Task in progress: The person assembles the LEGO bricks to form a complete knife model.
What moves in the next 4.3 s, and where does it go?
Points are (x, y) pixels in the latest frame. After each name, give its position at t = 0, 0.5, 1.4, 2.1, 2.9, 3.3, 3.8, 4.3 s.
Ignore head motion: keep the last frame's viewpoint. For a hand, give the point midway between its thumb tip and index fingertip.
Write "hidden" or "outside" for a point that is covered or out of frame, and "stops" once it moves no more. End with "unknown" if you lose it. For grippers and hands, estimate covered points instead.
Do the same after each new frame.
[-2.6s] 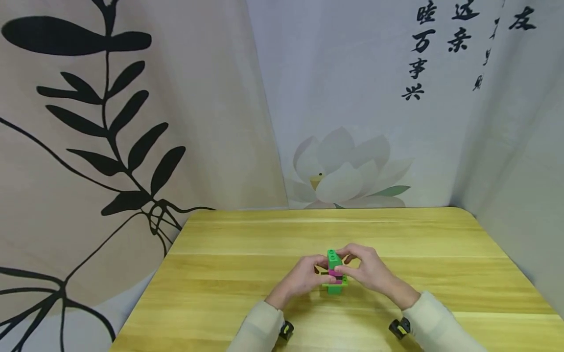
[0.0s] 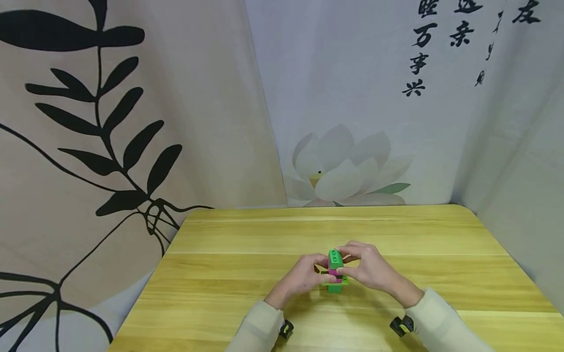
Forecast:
right hand: (329, 262) (328, 263) (328, 263) (328, 263) (329, 264) (328, 263) (329, 263) (334, 272)

